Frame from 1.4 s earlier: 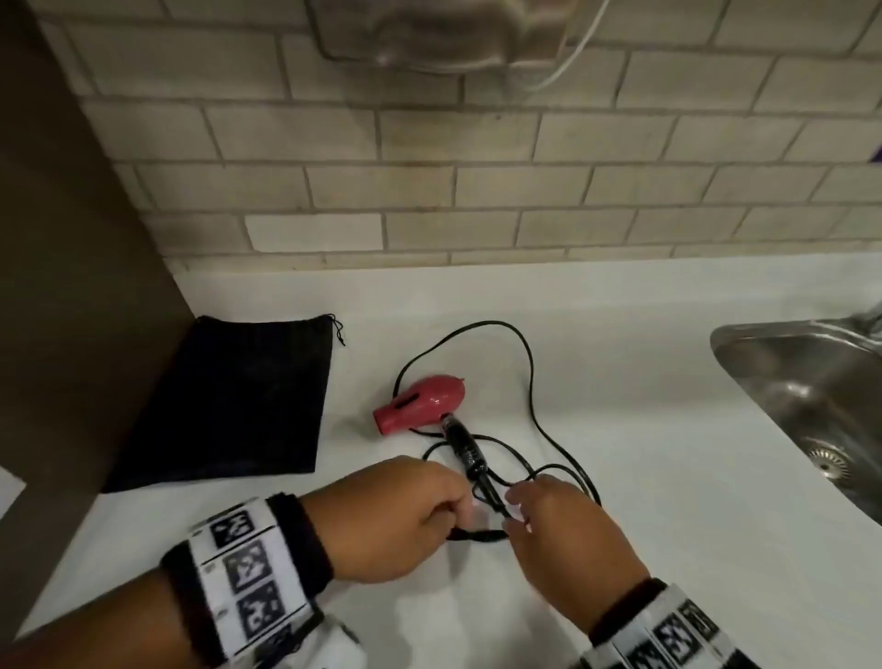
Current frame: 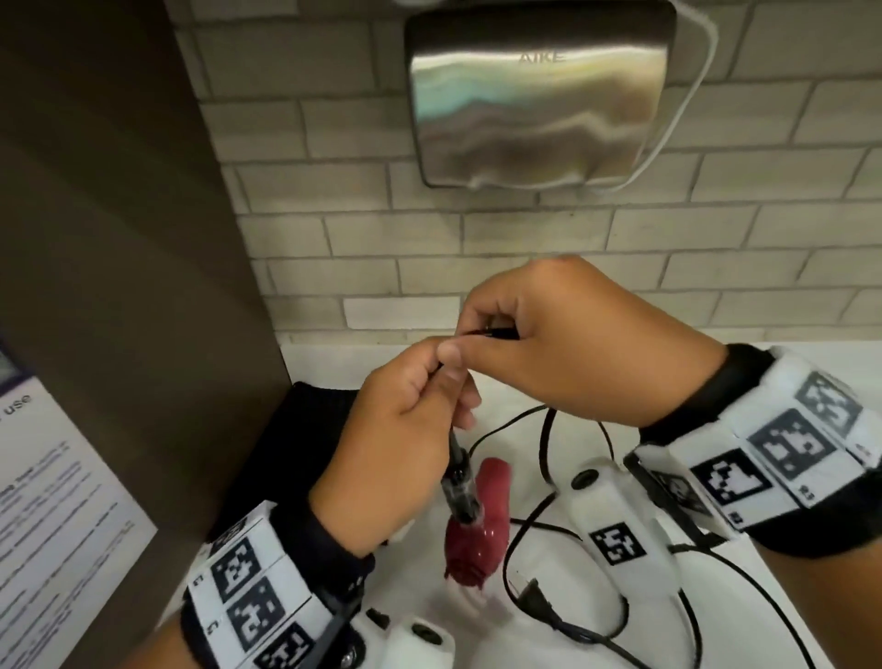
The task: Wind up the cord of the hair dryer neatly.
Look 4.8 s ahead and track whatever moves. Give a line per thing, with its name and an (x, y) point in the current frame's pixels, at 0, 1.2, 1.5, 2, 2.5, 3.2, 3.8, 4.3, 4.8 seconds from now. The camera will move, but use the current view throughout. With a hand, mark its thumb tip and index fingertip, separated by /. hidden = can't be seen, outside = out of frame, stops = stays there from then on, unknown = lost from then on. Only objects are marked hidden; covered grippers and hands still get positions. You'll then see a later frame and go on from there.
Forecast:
red hair dryer with black cord: (473, 535) (401, 531) (413, 533) (390, 590) (400, 519) (429, 599) (408, 490) (420, 584) (433, 571)
left hand: (458, 359)/(487, 388) (382, 345)/(420, 303) (420, 385)/(453, 374) (415, 329)/(450, 429) (308, 276)/(392, 278) (427, 332)/(430, 425) (358, 291)/(429, 296) (447, 360)/(470, 452) (369, 287)/(441, 292)
right hand: (443, 339)/(468, 361) (443, 450)/(464, 470) (417, 441)/(435, 439) (427, 333)/(443, 322) (454, 425)/(461, 440) (439, 304)/(449, 305) (427, 422)/(446, 439) (485, 289)/(490, 295) (446, 439)/(444, 446)

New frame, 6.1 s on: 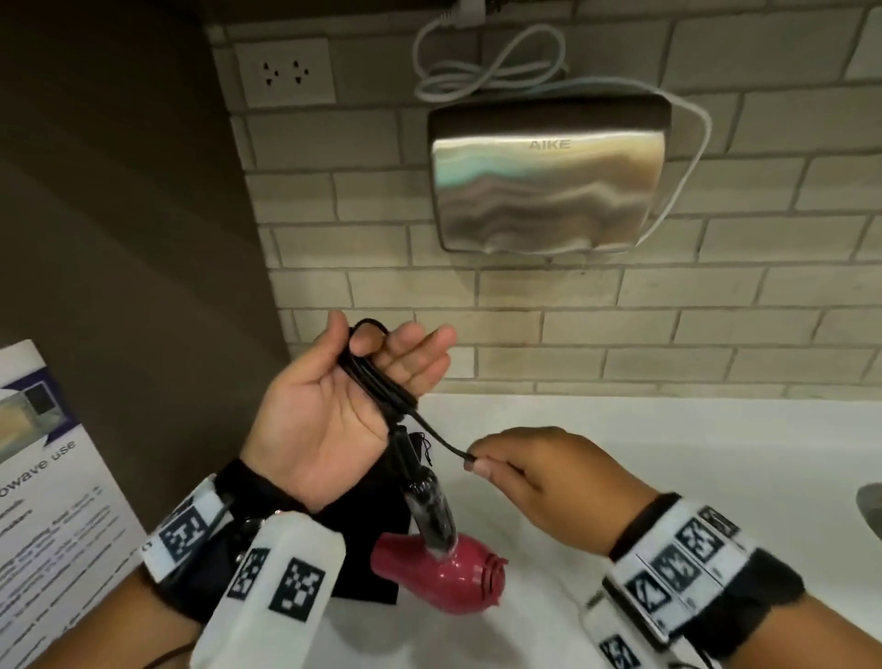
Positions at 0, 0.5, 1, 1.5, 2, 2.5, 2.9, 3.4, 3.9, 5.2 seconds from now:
red hair dryer with black cord: (442, 563) (369, 570) (497, 613) (414, 536) (453, 631) (486, 615) (495, 606) (379, 520) (498, 614) (449, 598)
left hand: (350, 315)/(371, 356) (492, 454)/(484, 488) (398, 320)/(437, 350) (470, 379)/(504, 428) (484, 374)/(457, 431) (513, 359)/(521, 404) (419, 310)/(435, 362) (356, 303)/(391, 330) (465, 351)/(509, 451) (467, 379)/(474, 401)
right hand: (475, 464)/(470, 469) (489, 392)/(497, 382) (477, 445)/(475, 458) (490, 402)/(492, 406) (477, 379)/(469, 385) (485, 338)/(482, 352) (497, 335)/(499, 359) (502, 479)/(511, 488) (465, 341)/(477, 357) (472, 395)/(467, 329)

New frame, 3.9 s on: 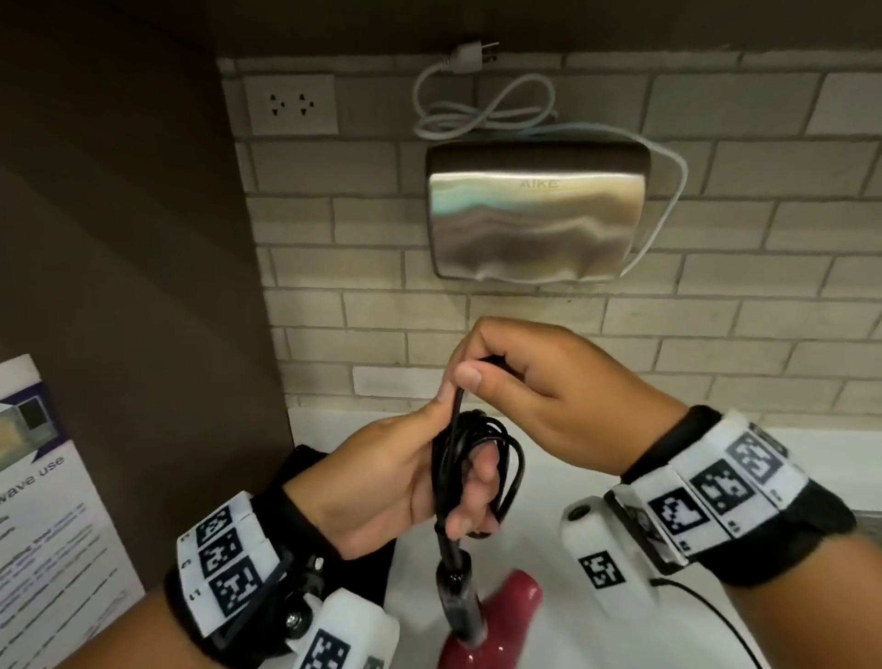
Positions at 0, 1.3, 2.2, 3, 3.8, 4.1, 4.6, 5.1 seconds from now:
red hair dryer with black cord: (482, 635) (435, 620) (436, 612) (441, 609) (475, 614) (460, 593) (438, 605) (431, 608)
left hand: (456, 377)/(496, 474) (457, 403)/(464, 424) (454, 408)/(475, 410) (461, 426)/(454, 446) (473, 428)/(476, 441) (460, 421)/(473, 435) (461, 430)/(473, 438) (467, 443)/(482, 439)
right hand: (457, 368)/(467, 383) (461, 419)/(458, 354) (462, 419)/(448, 382) (504, 466)/(471, 398) (554, 412)/(535, 405) (492, 445)/(474, 443) (482, 440)/(481, 428) (489, 436)/(477, 422)

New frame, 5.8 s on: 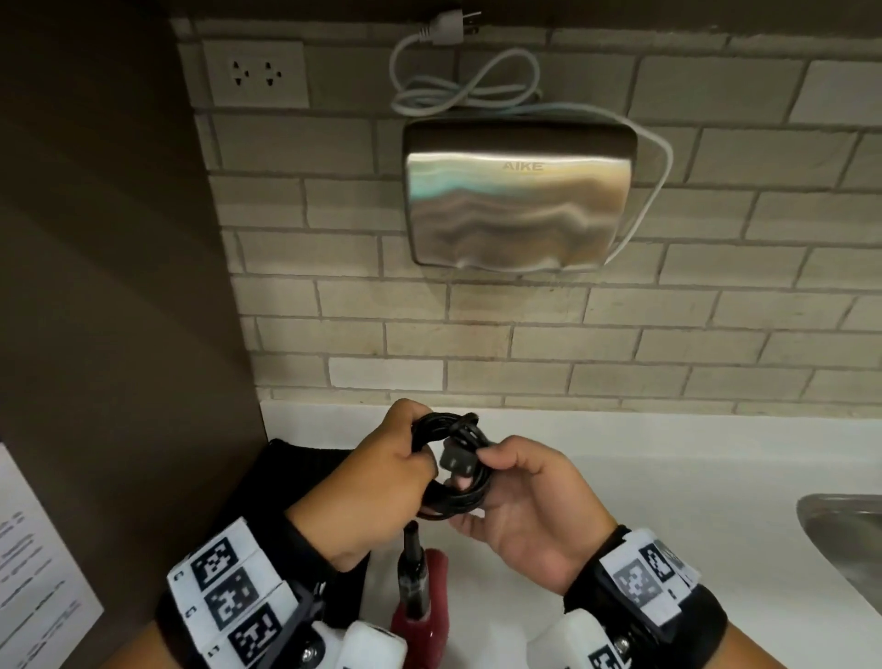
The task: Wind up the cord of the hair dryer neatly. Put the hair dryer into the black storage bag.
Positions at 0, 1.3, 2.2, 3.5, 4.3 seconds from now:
red hair dryer with black cord: (420, 618) (507, 580) (530, 570) (484, 528) (484, 528)
left hand: (437, 455)/(455, 435) (541, 468)/(562, 437) (554, 595)/(554, 548) (422, 564)/(422, 524) (297, 487)/(300, 492)
right hand: (478, 458)/(451, 447) (554, 518)/(548, 492) (689, 571)/(672, 542) (643, 550)/(648, 554) (368, 476)/(396, 459)

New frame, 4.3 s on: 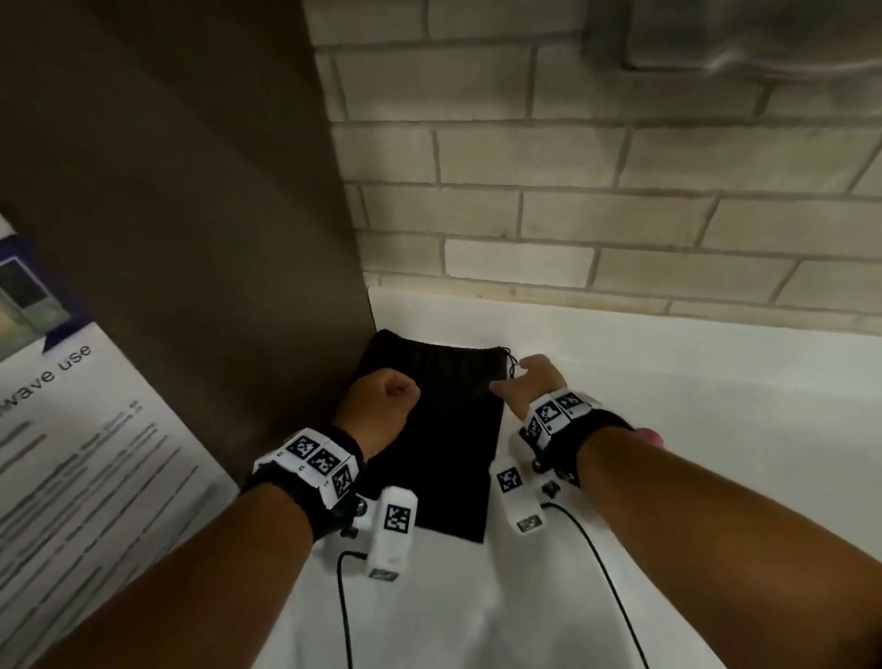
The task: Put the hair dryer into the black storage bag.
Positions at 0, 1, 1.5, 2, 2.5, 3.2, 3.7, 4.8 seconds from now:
red hair dryer with black cord: (648, 437) (648, 437) (648, 437) (648, 437) (648, 437) (664, 498) (706, 517) (602, 516)
black drawstring storage bag: (434, 435) (406, 620) (500, 608) (509, 508) (523, 500) (526, 489) (537, 488) (502, 476)
left hand: (415, 388)/(418, 393) (478, 408)/(470, 386) (514, 457)/(530, 454) (453, 458)/(474, 402) (481, 451)/(500, 415) (489, 456)/(515, 399) (504, 484)/(534, 413) (576, 600)/(608, 439)
right hand: (490, 382)/(519, 365) (465, 541)/(461, 510) (570, 474)/(595, 436) (596, 535)/(560, 438) (833, 644)/(859, 561) (806, 585)/(794, 578) outside/(834, 589) (584, 452)/(576, 461)

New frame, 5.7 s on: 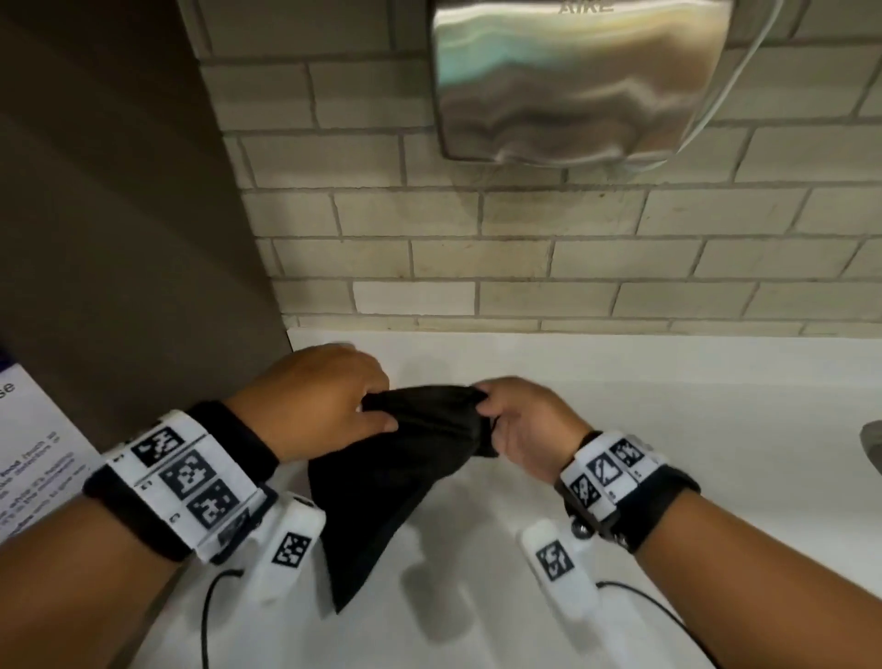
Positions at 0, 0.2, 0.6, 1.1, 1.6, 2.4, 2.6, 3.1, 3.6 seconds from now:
black drawstring storage bag: (386, 469) (405, 452) (414, 451) (333, 445) (349, 435) (348, 428) (348, 430) (353, 441) (353, 441)
left hand: (396, 417)/(385, 412) (386, 348)/(371, 370) (331, 396)/(307, 416) (234, 339)/(227, 367) (284, 344)/(282, 348) (351, 370)/(332, 362) (365, 406)/(359, 385) (368, 424)/(365, 372) (400, 412)/(367, 360)
right hand: (485, 415)/(460, 411) (483, 351)/(453, 345) (510, 328)/(481, 326) (421, 376)/(413, 385) (407, 375)/(399, 360) (386, 379)/(405, 364) (370, 433)/(372, 412) (371, 489)/(366, 474) (374, 496)/(371, 481)

